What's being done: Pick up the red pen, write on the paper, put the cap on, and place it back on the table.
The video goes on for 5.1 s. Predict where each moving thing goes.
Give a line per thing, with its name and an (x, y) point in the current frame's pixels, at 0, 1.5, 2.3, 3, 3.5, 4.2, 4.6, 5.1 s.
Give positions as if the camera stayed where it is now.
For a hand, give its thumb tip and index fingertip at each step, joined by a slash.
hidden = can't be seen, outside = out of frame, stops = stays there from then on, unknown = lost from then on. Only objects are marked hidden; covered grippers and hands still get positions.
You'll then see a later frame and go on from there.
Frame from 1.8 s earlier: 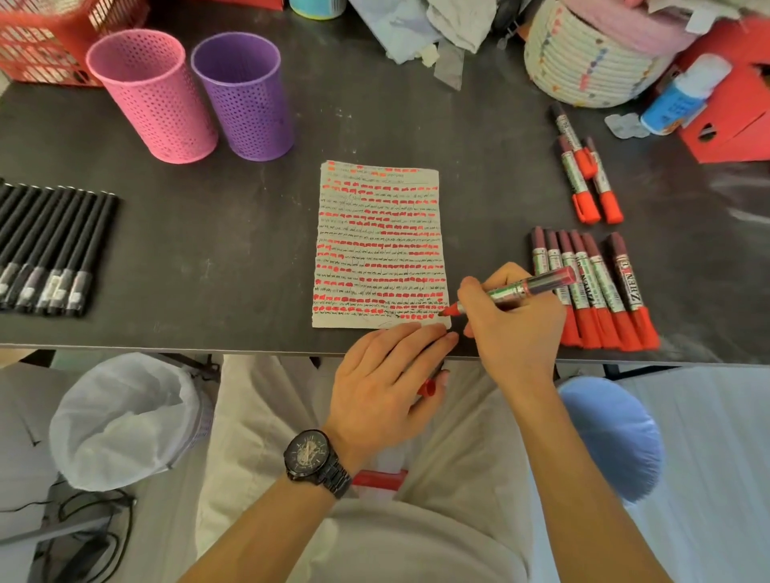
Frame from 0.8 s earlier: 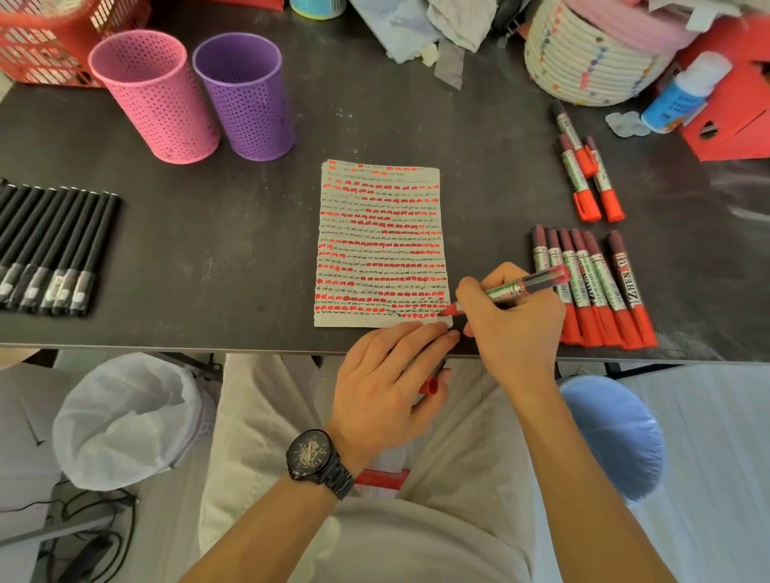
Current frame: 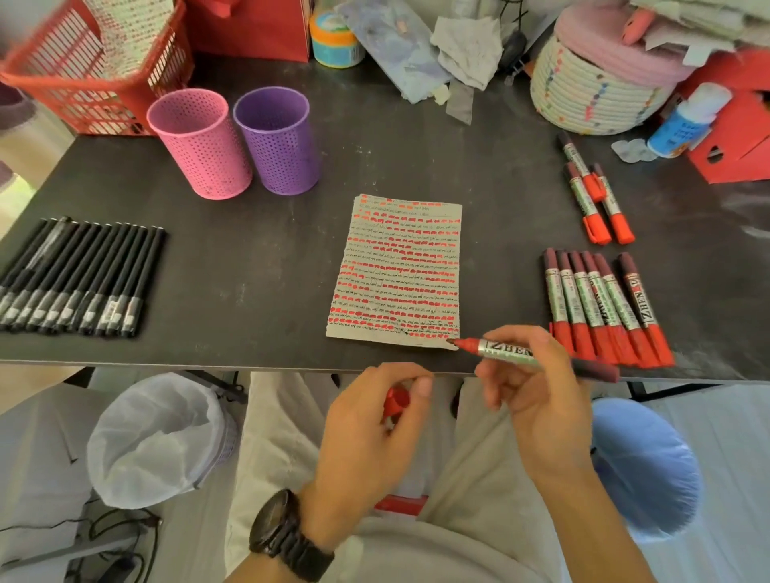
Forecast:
red marker: (533, 358) (474, 368) (513, 323) (620, 291) (732, 277) (665, 296) (648, 301) (648, 301)
red marker: (586, 204) (586, 204) (586, 204) (586, 204) (586, 204) (586, 204) (582, 192) (561, 192)
red marker cap: (396, 402) (424, 346) (485, 315) (548, 282) (715, 326) (686, 339) (668, 340) (668, 340)
red marker cap: (597, 230) (597, 230) (597, 230) (597, 230) (597, 230) (597, 230) (574, 229) (543, 227)
left hand: (428, 381)/(434, 375) (430, 385)/(453, 317) (437, 206)/(400, 280) (514, 306)/(532, 292) (367, 253)/(367, 225) (356, 274)/(356, 244) (357, 270)/(356, 235) (356, 265)/(355, 232)
right hand: (532, 329)/(490, 341) (478, 380)/(454, 358) (476, 337)/(461, 353) (572, 343)/(564, 310) (676, 291)/(688, 276) (641, 285)/(651, 286) (579, 207)/(595, 203) (553, 205)/(550, 193)

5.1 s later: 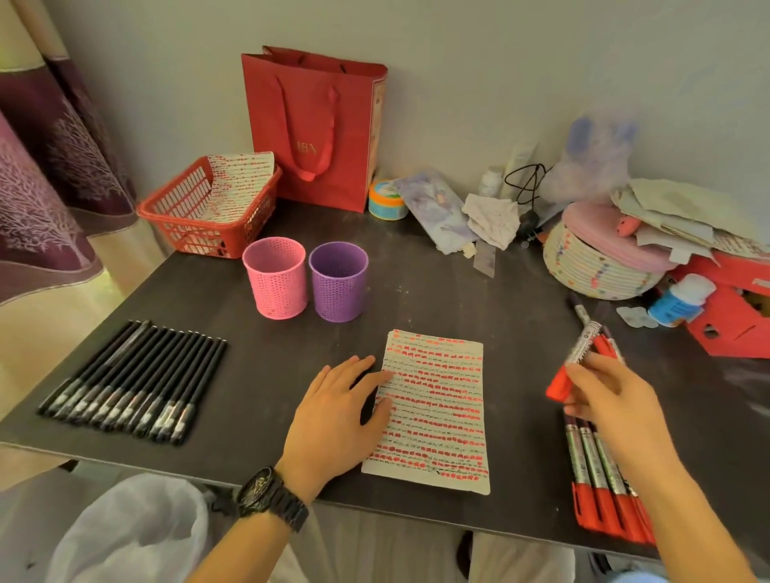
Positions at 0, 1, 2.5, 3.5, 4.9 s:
red marker: (576, 357) outside (553, 478) (548, 475) outside
red marker cap: (561, 385) hidden (462, 567) (461, 566) outside
left hand: (390, 398)/(390, 364) (464, 543)/outside (478, 531)/(481, 495) (478, 530)/(482, 496) outside
right hand: (570, 368)/(566, 356) (544, 484)/(569, 564) (507, 451)/(519, 481) (505, 451)/(511, 476) (516, 570)/outside

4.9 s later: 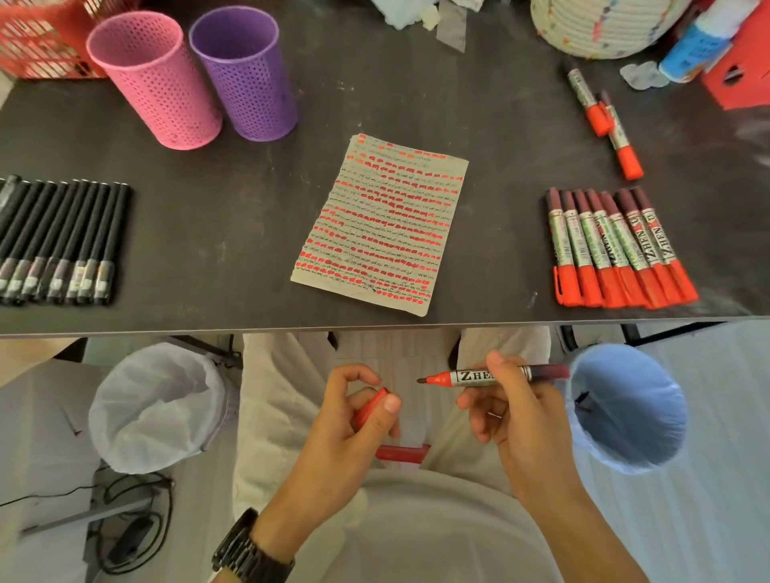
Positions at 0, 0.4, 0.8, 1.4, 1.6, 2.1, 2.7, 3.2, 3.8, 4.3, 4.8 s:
paper with red and black marks: (384, 224) (384, 224) (384, 224) (384, 224) (384, 224) (384, 224) (405, 223) (406, 227) (404, 227) stops
red marker: (493, 376) (440, 398) (418, 399) (412, 337) (420, 313) (444, 273) hidden outside outside (709, 213) (709, 213)
red marker: (621, 136) (621, 136) (621, 136) (621, 136) (621, 136) (621, 136) (621, 136) (621, 136) (621, 136) (618, 128) (632, 102)
red marker cap: (371, 409) (379, 411) (369, 401) (364, 308) (392, 283) (432, 232) outside (736, 150) (707, 280) stops
red marker cap: (629, 163) (629, 163) (629, 163) (629, 163) (629, 163) (629, 163) (629, 163) (629, 163) (629, 163) (620, 157) (610, 150)
left hand: (395, 401)/(389, 383) (413, 400)/(407, 400) (409, 407)/(397, 396) (312, 163)/(348, 239) (321, 156)/(339, 242) (382, 105)/(396, 192) (393, 243)/(392, 209) (396, 244)/(392, 203) (395, 241)/(391, 202) (392, 241)/(390, 201) (391, 235)/(386, 192)
right hand: (492, 350)/(464, 377) (446, 373)/(432, 397) (464, 379)/(457, 384) (433, 367)/(401, 355) (425, 324)/(405, 326) (438, 294)/(413, 309) outside outside (657, 219)/(664, 206) (611, 156)/(642, 141) (618, 116)/(616, 119)

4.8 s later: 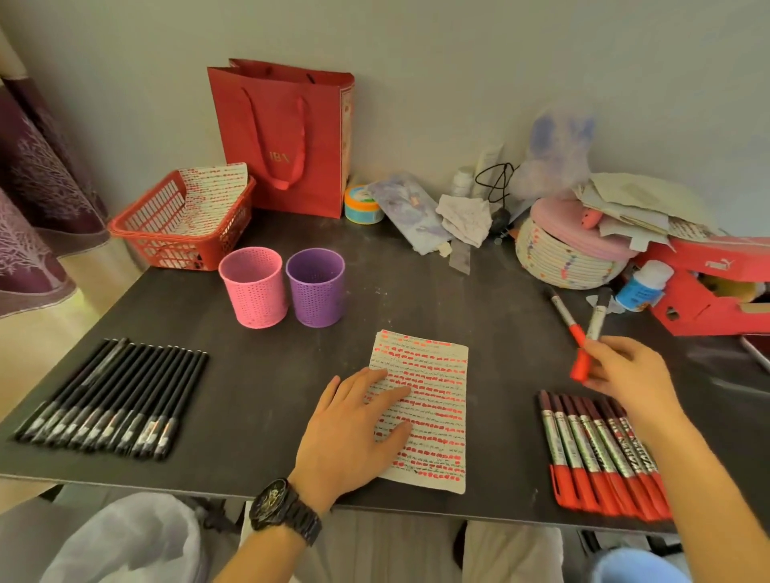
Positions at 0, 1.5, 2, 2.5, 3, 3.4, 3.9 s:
red marker: (592, 335) (585, 503) (531, 456) (529, 456) (520, 455) (521, 455) (533, 464)
red marker cap: (582, 365) (406, 562) (446, 556) stops
left hand: (409, 420)/(406, 380) (411, 493)/outside (464, 535)/(447, 541) (461, 526)/(451, 524) (461, 524)/(448, 529) stops
right hand: (584, 342)/(583, 343) (609, 429)/(628, 497) (510, 424)/(500, 433) (484, 437)/(497, 464) (479, 437)/(489, 465) (482, 438)/(491, 461) (492, 438)/(499, 466)

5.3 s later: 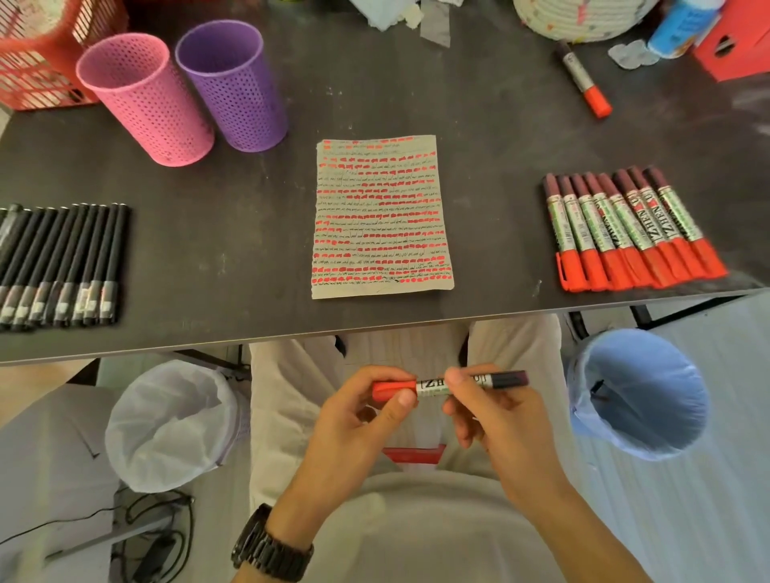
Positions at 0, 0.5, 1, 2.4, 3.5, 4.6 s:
red marker: (449, 385) (441, 359) (457, 252) (757, 179) (705, 214) (705, 214)
red marker: (584, 81) (584, 81) (584, 81) (584, 81) (531, 81) (611, 183)
red marker cap: (392, 392) (382, 341) hidden outside (728, 250) (728, 250)
red marker cap: (598, 103) (598, 103) (598, 103) (598, 103) (478, 131) (396, 339)
left hand: (412, 393)/(416, 376) (416, 352)/(418, 300) (367, 56)/(345, 168) (409, 208)/(402, 177) (349, 182)/(358, 177) (366, 302)/(393, 377)
right hand: (452, 371)/(440, 383) (465, 361)/(437, 368) (466, 274)/(454, 289) (727, 160)/(737, 147) (497, 110)/(495, 104) (638, 102)/(653, 184)

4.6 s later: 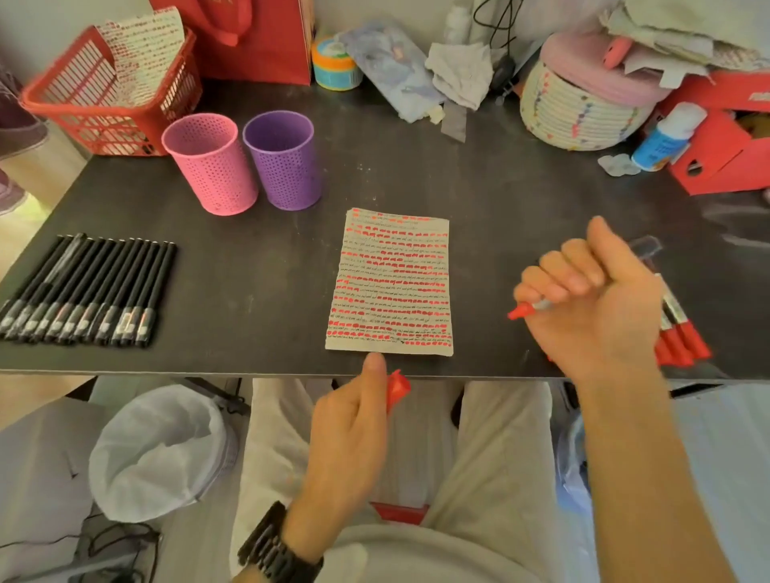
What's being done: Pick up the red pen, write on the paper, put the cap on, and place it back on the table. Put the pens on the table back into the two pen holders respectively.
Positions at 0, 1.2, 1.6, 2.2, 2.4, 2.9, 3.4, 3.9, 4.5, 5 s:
red marker: (584, 279) (484, 299) (486, 299) (540, 333) (530, 333) (526, 351) (760, 326) hidden hidden hidden
red marker cap: (396, 389) (440, 384) (438, 375) (412, 335) (421, 341) (464, 359) (760, 375) hidden hidden hidden
bunch of red markers: (583, 312) (583, 312) (583, 312) (583, 312) (583, 312) (583, 312) (583, 312) (590, 323) (530, 263) (91, 23)
bunch of red markers: hidden hidden hidden hidden hidden hidden hidden (662, 320) (649, 283) (308, 50)
left hand: (374, 353)/(390, 423) (449, 376)/(435, 372) (446, 367)/(439, 363) (424, 337)/(425, 328) (435, 345)/(428, 334) (477, 360)/(463, 360) (585, 296)/(520, 283) (620, 290)/(547, 266) (576, 244)/(551, 233) outside
right hand: (604, 221)/(616, 285) (451, 287)/(463, 312) (456, 287)/(467, 311) (525, 314)/(515, 334) (507, 311)/(503, 337) (509, 328)/(523, 372) (710, 271)/(719, 288) (616, 280)/(674, 261) (625, 259)/(638, 254) outside

